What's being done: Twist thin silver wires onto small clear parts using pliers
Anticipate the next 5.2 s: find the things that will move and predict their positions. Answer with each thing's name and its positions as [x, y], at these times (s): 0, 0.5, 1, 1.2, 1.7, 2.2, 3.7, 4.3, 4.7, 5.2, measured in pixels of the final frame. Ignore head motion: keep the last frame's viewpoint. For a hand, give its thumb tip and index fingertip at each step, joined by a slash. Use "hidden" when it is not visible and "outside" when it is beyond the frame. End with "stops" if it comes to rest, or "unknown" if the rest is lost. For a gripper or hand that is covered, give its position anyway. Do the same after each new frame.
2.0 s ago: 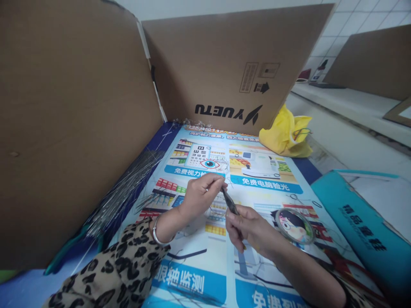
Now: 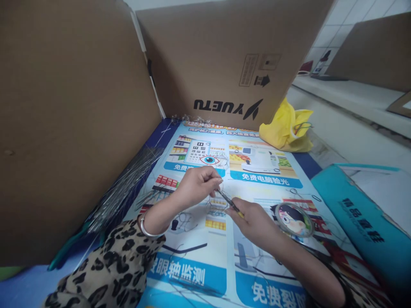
dark pliers with yellow handles: [231, 203] [229, 204] [226, 206] [230, 204] [235, 196] [235, 198] [234, 204] [231, 207] [239, 194] [238, 196]
thin silver wire piece with small clear parts: [218, 189] [221, 188] [218, 190] [217, 189] [218, 194] [218, 197] [217, 205] [216, 208] [222, 193] [222, 193]
left hand: [219, 181]/[218, 186] [224, 173]/[228, 178] [226, 175]/[228, 180] [219, 171]/[222, 178] [219, 182]/[221, 190] [222, 186]/[222, 194] [220, 195]/[220, 203] [219, 199]/[218, 208] [224, 181]/[224, 189] [229, 184]/[224, 186]
right hand: [228, 209]/[235, 215] [232, 219]/[235, 229] [225, 221]/[230, 233] [228, 210]/[232, 210] [244, 194]/[244, 192] [245, 195]/[242, 193] [244, 199]/[240, 198] [242, 202]/[237, 202] [248, 192]/[247, 194] [244, 193]/[246, 195]

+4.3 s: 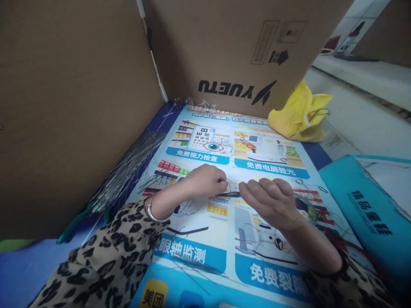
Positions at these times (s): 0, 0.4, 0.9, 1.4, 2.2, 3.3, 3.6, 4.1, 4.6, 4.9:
dark pliers with yellow handles: [235, 194] [244, 182] [243, 184] [255, 179] [255, 181] [247, 178] [244, 178] stops
thin silver wire piece with small clear parts: [220, 194] [226, 180] [227, 180] [227, 179] [238, 185] [231, 175] stops
left hand: [223, 185]/[221, 194] [229, 168]/[229, 175] [235, 171]/[229, 173] [232, 172]/[229, 175] [241, 179]/[238, 181] [230, 162]/[227, 166] [232, 163]/[226, 167] [232, 165]/[226, 168] stops
right hand: [247, 190]/[242, 189] [253, 180]/[252, 182] [250, 181]/[251, 183] [253, 180]/[253, 179] [241, 186]/[241, 190] [254, 179]/[253, 178] stops

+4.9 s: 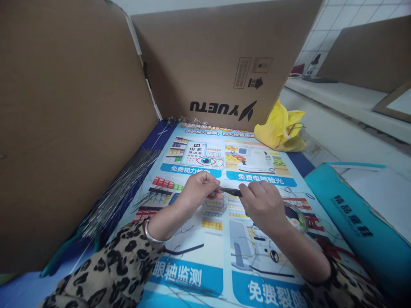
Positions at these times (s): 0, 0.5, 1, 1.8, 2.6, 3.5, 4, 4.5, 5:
dark pliers with yellow handles: [234, 192] [234, 193] [234, 193] [233, 201] [233, 203] [236, 204] [243, 191] stops
thin silver wire piece with small clear parts: [219, 189] [220, 186] [221, 187] [216, 202] [217, 203] [219, 204] [219, 195] [230, 197] [229, 195]
left hand: [222, 180]/[217, 184] [221, 180]/[218, 183] [221, 181]/[218, 184] [224, 193]/[218, 194] [224, 193]/[219, 195] [225, 192]/[219, 193] [225, 187]/[220, 190] [232, 194]/[233, 195] [229, 192]/[229, 194]
right hand: [244, 191]/[242, 189] [238, 194]/[239, 193] [232, 196]/[236, 195] [238, 198]/[234, 196] [238, 198]/[235, 198] [240, 198]/[236, 198] [236, 195]/[236, 197] [231, 199]/[232, 200] [231, 198]/[234, 199]

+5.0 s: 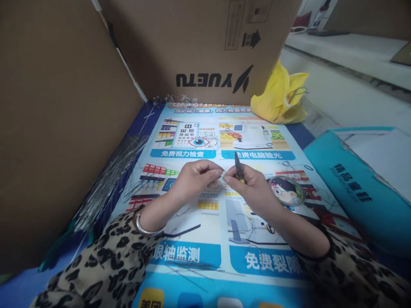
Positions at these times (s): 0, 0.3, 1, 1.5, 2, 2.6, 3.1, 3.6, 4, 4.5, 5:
dark pliers with yellow handles: [239, 169] [240, 167] [225, 179] [223, 179] [221, 182] [221, 186] [221, 185] [217, 188] [226, 183] stops
thin silver wire piece with small clear parts: [222, 175] [223, 177] [212, 164] [213, 164] [213, 167] [212, 171] [211, 168] [207, 171] [207, 176] [208, 181] [211, 182]
left hand: [222, 172]/[222, 174] [222, 175]/[221, 178] [209, 156]/[209, 160] [213, 158]/[211, 163] [214, 163]/[209, 164] [212, 165]/[209, 167] [212, 160]/[211, 164] [210, 159]/[208, 166] [212, 162]/[206, 171] [216, 169]/[208, 178] [218, 173]/[210, 181]
right hand: [225, 179]/[228, 179] [225, 177]/[229, 178] [218, 188]/[217, 200] [216, 189]/[220, 202] [216, 193]/[221, 204] [217, 200]/[220, 211] [220, 199]/[222, 212] [214, 201]/[217, 212] [229, 183]/[233, 183] [230, 180]/[234, 182] [230, 180]/[237, 187]

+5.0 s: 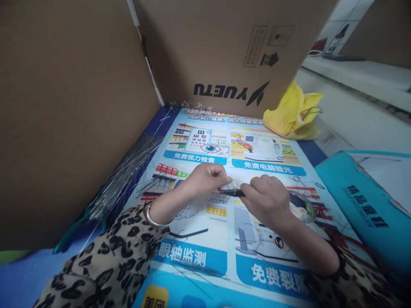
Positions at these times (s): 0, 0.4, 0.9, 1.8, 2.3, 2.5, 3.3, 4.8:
dark pliers with yellow handles: [236, 192] [236, 193] [238, 192] [242, 186] [243, 186] [242, 187] [242, 187] [243, 182]
thin silver wire piece with small clear parts: [223, 187] [224, 188] [225, 187] [224, 184] [226, 185] [227, 186] [226, 187] [222, 175]
left hand: [232, 180]/[223, 186] [233, 180]/[225, 186] [232, 177]/[225, 183] [226, 173]/[219, 180] [229, 175]/[227, 178] [234, 179]/[228, 180] [232, 176]/[225, 177] [224, 164]/[222, 169]
right hand: [243, 188]/[248, 195] [242, 188]/[248, 195] [244, 188]/[247, 193] [249, 183]/[251, 186] stops

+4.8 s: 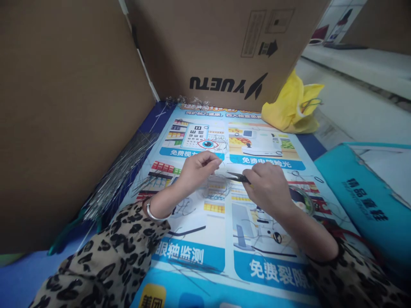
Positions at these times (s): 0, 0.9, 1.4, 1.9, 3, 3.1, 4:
thin silver wire piece with small clear parts: [218, 171] [225, 171] [217, 175] [214, 178] [221, 182] [221, 182] [217, 179]
left hand: [220, 160]/[219, 165] [226, 169]/[226, 173] [208, 165]/[215, 165] [205, 170]/[210, 171] [217, 178]/[222, 175] [218, 178]/[226, 178] [209, 175]/[213, 172]
right hand: [246, 177]/[247, 179] [238, 181]/[246, 185] [241, 181]/[246, 183] [242, 182]/[245, 183] [242, 179]/[241, 179] stops

